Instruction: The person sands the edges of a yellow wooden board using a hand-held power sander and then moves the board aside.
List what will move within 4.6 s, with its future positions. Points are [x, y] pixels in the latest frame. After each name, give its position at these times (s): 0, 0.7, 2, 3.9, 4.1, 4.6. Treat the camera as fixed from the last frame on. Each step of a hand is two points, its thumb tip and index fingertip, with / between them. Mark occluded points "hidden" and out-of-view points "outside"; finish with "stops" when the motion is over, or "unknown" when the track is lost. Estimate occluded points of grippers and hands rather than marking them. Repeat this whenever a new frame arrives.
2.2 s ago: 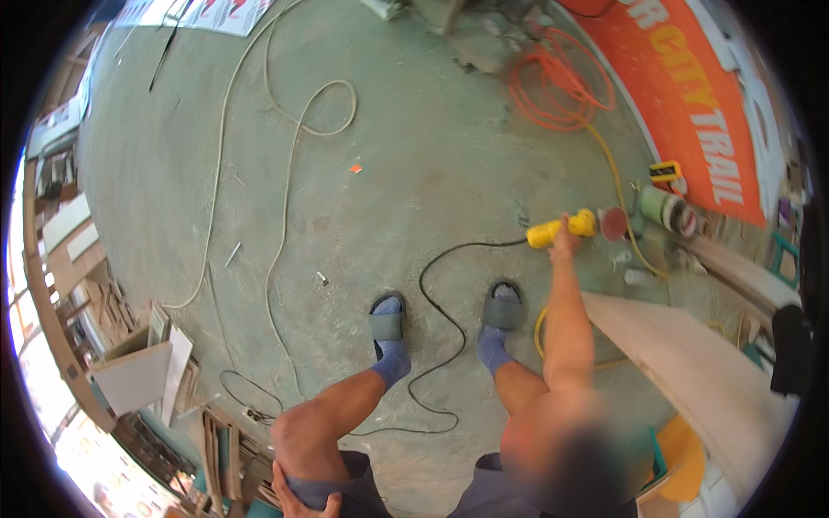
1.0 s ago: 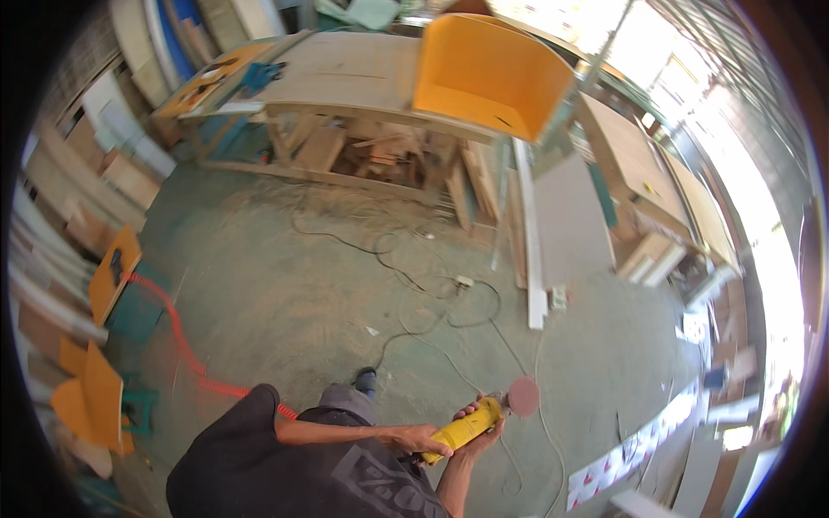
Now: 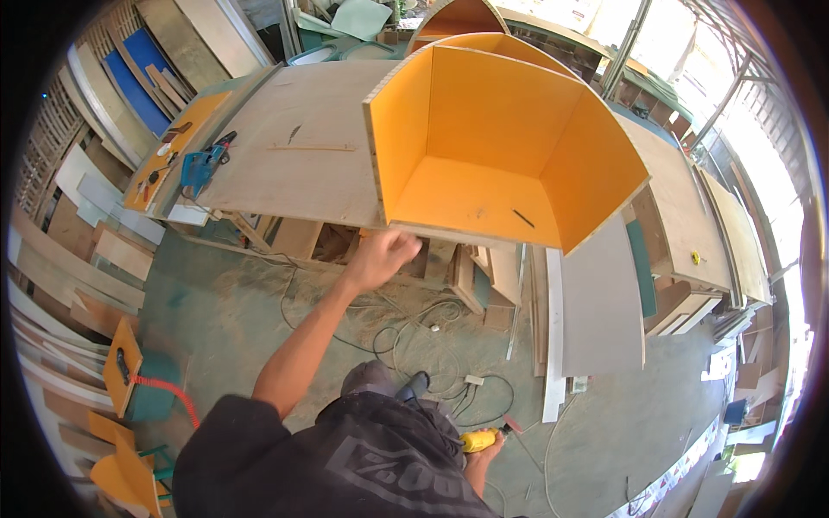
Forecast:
yellow corded disc sander: [483, 439] [473, 452] [488, 427] [463, 405] [466, 399] [466, 409]
flat yellow wooden board: [499, 114] [500, 113] [302, 282] [219, 153] [227, 158] [250, 175]
left hand: [416, 247]/[409, 253] [516, 93]/[509, 74] [260, 287]/[241, 266] [217, 146]/[209, 140] [228, 151]/[222, 145] [268, 168]/[268, 165]
right hand: [502, 434]/[492, 431] [484, 434]/[475, 432] [494, 415]/[491, 418] [469, 391]/[464, 395] [471, 386]/[467, 390] [469, 394]/[466, 398]

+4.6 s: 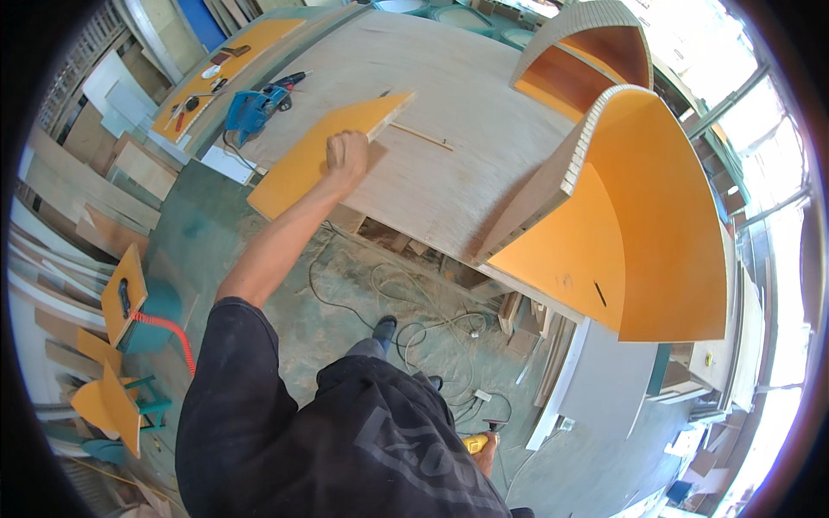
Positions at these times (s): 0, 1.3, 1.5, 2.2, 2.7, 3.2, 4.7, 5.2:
yellow corded disc sander: [479, 442] [411, 448] [386, 452] [341, 449] [321, 407] [275, 331] [278, 273] [306, 281]
flat yellow wooden board: [324, 149] [355, 190] [353, 188] [362, 179] [361, 183] [355, 190] [347, 194] [356, 189]
left hand: [353, 151]/[353, 147] [302, 190]/[280, 171] [305, 189]/[284, 167] [324, 184]/[302, 164] [320, 183]/[310, 159] [337, 194]/[353, 165] [336, 192]/[357, 163] [336, 186]/[362, 156]
right hand: [487, 430]/[482, 431] [424, 439]/[421, 439] [401, 443]/[399, 442] [353, 439]/[353, 439] [335, 397]/[337, 394] [292, 342]/[293, 322] [276, 270]/[309, 281] [300, 278]/[328, 288]

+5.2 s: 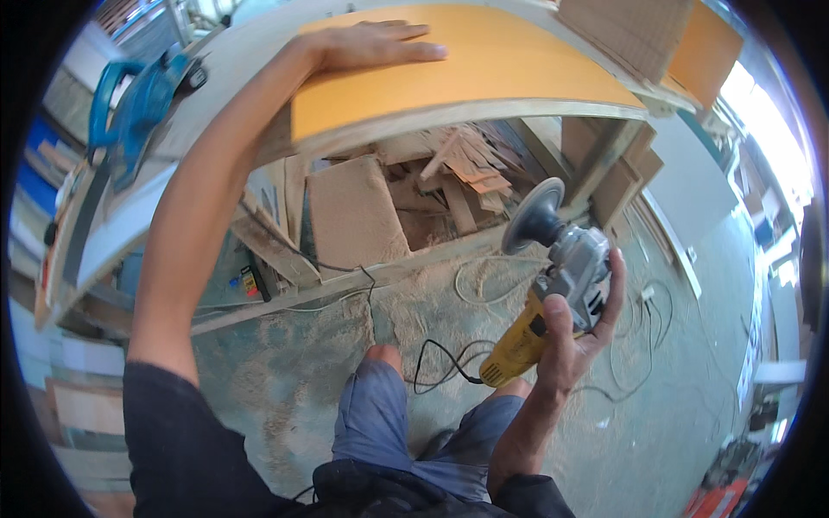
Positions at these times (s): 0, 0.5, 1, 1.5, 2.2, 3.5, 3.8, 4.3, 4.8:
yellow corded disc sander: [547, 298] [432, 289] [378, 255] [416, 254] [349, 247] [359, 241] [428, 222] [470, 221] [365, 236]
flat yellow wooden board: [460, 67] [442, 65] [447, 57] [443, 59] [443, 57] [448, 57] stops
right hand: [547, 299]/[606, 252] [402, 311]/[491, 206] [354, 274]/[390, 182] [388, 271]/[447, 178] [334, 284]/[350, 200] [345, 279]/[370, 191] [401, 252]/[450, 165] [433, 247]/[505, 164] [347, 273]/[360, 184]

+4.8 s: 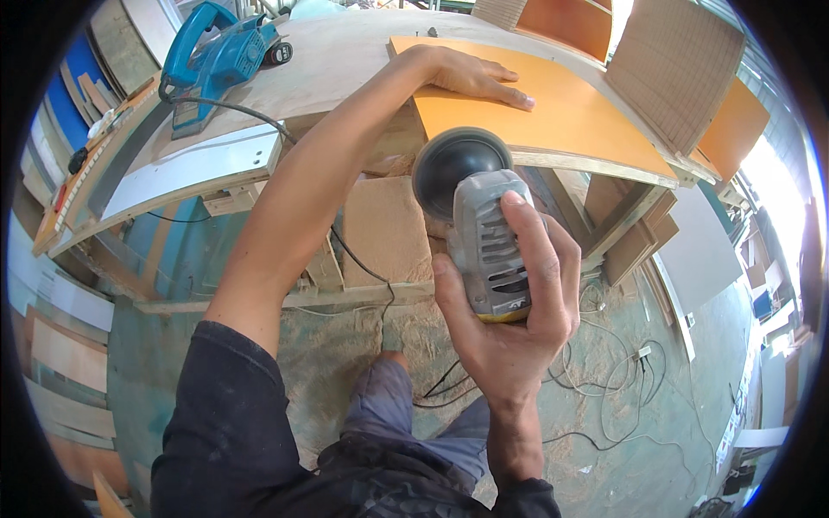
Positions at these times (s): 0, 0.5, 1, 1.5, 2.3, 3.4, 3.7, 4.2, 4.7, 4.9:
yellow corded disc sander: [486, 238] [480, 242] [558, 253] [479, 236] [588, 232] [649, 238] [659, 238] [670, 237] [678, 238] [681, 239]
flat yellow wooden board: [531, 106] [528, 102] [528, 106] [529, 107] [529, 108] [538, 116] [542, 121] [548, 122] stops
right hand: [449, 268]/[504, 195] [448, 273]/[503, 204] [522, 261]/[588, 211] [443, 273]/[501, 200] [554, 250]/[613, 200] [630, 240]/[666, 210] [642, 239]/[674, 211] [657, 237]/[687, 211] [670, 234]/[693, 213] [675, 234]/[697, 216]

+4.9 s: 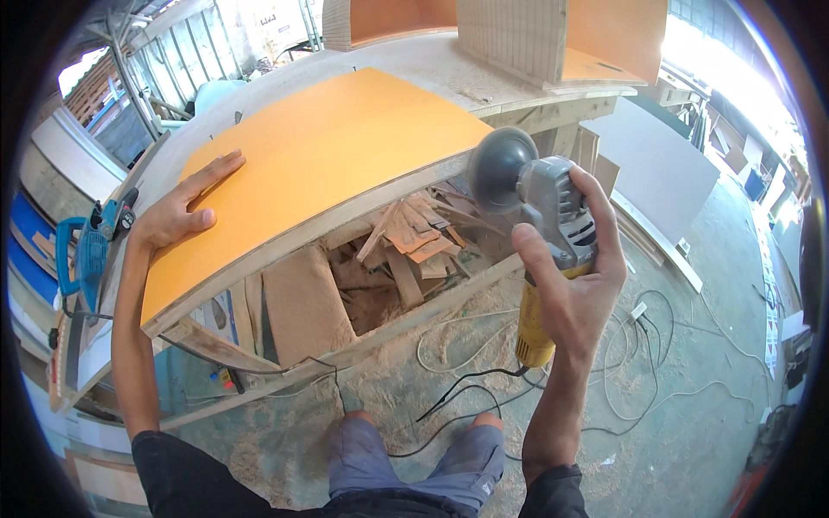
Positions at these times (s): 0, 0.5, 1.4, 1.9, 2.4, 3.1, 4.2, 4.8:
yellow corded disc sander: [547, 233] [427, 292] [198, 401] [182, 391] [176, 391] [180, 390] [269, 349] [359, 310]
flat yellow wooden board: [320, 166] [325, 164] hidden hidden [269, 171] [274, 171] [285, 170] [294, 173]
right hand: [527, 233]/[572, 175] [394, 344]/[434, 259] [215, 419]/[174, 379] [199, 407]/[160, 368] [196, 408]/[151, 370] [196, 408]/[158, 370] [272, 369]/[258, 314] [344, 335]/[365, 265]

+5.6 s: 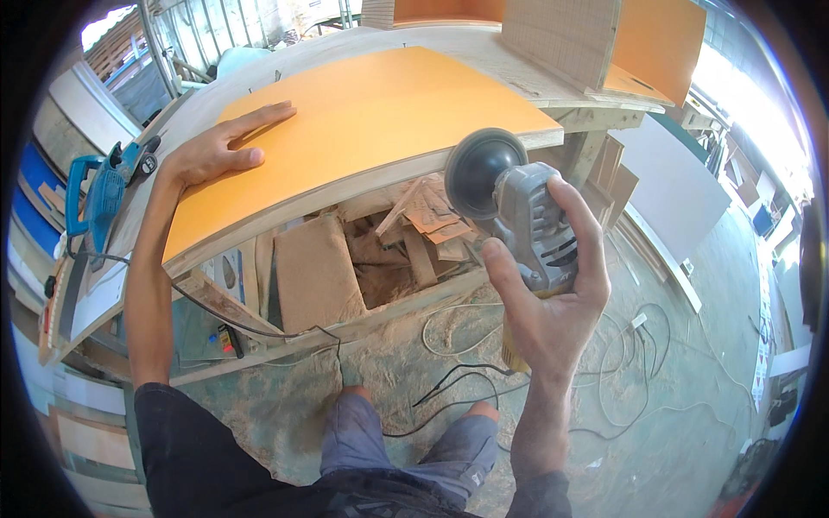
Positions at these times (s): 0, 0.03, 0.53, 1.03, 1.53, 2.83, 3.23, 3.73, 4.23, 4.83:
yellow corded disc sander: [526, 236] [529, 234] [570, 225] [590, 226] [561, 353] [503, 471] [517, 500] [513, 514] [514, 505] [524, 495]
flat yellow wooden board: [360, 132] [360, 133] [368, 132] [373, 129] [373, 129] [309, 137] [307, 142] [320, 142] [331, 132] [344, 121]
left hand: [263, 160]/[285, 113] [263, 160]/[286, 113] [260, 165]/[281, 114] [260, 164]/[281, 117] [265, 151]/[274, 117] [296, 230]/[290, 177] [144, 233]/[172, 253] [180, 201]/[212, 190] [180, 199]/[209, 189] [168, 201]/[196, 193]
right hand: [503, 248]/[553, 183] [507, 246]/[556, 181] [541, 228]/[590, 176] [576, 217]/[612, 175] [565, 333]/[591, 310] [529, 466]/[510, 449] [533, 502]/[529, 483] [531, 507]/[530, 491] [533, 507]/[532, 494] [540, 484]/[537, 474]

